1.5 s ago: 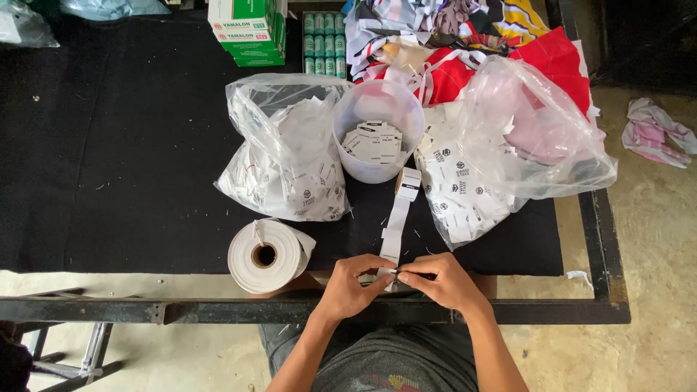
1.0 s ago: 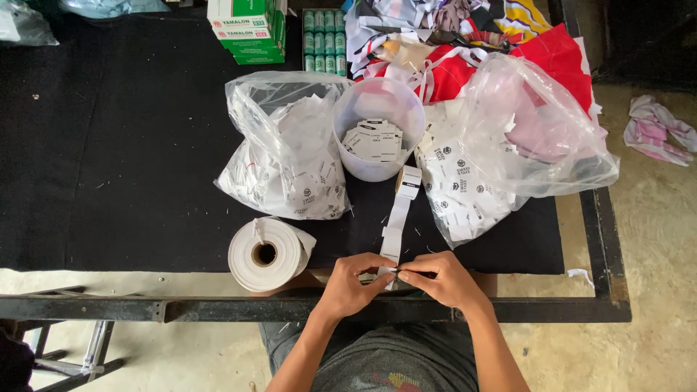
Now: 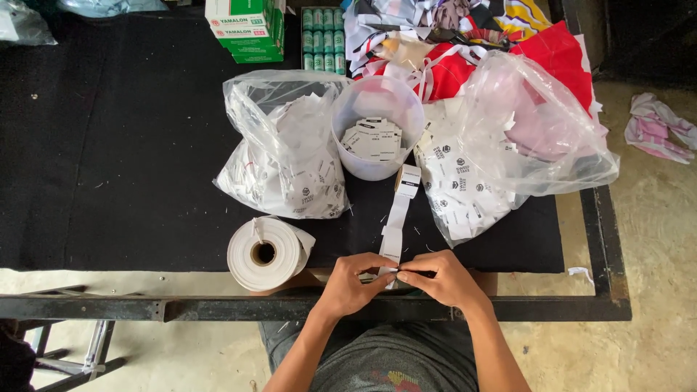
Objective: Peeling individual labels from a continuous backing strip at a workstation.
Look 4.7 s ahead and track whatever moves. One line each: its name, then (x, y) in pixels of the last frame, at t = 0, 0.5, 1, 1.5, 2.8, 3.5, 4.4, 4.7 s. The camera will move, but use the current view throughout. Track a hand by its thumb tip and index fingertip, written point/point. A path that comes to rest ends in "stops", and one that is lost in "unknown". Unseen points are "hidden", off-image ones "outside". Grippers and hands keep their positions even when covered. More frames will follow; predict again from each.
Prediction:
dark metal thread snips: hidden hidden hidden hidden hidden (362, 262) (372, 245) (375, 245)
small black pointed cutter: (405, 270) (405, 270) (405, 271) (405, 271) (412, 254) (409, 255) hidden hidden
left hand: (394, 275)/(397, 264) (395, 276)/(398, 263) (396, 275)/(399, 262) (397, 276)/(400, 263) (393, 270)/(395, 252) (379, 256)/(387, 254) (362, 248)/(386, 246) (371, 254)/(381, 240)
right hand: (400, 271)/(390, 270) (399, 271)/(391, 269) (401, 272)/(393, 271) (400, 272)/(393, 273) (410, 261)/(409, 254) (403, 259)/(400, 246) stops

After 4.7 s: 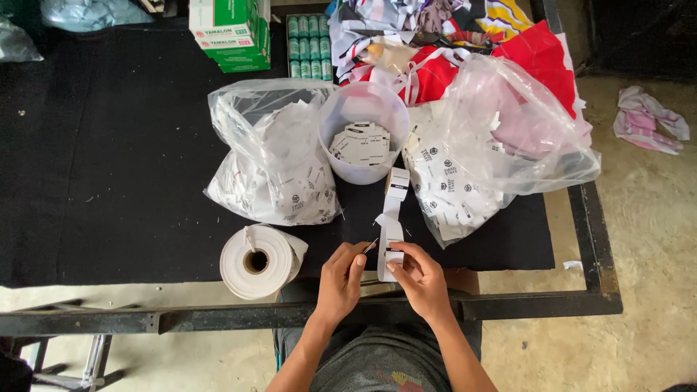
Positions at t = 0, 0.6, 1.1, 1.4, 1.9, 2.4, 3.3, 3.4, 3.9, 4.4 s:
dark metal thread snips: (366, 249) (367, 257) (364, 264) (365, 266) (366, 271) stops
left hand: (362, 258)/(372, 244) (365, 264)/(375, 251) (374, 269)/(373, 256) (376, 270)/(373, 261) (377, 270)/(377, 262) stops

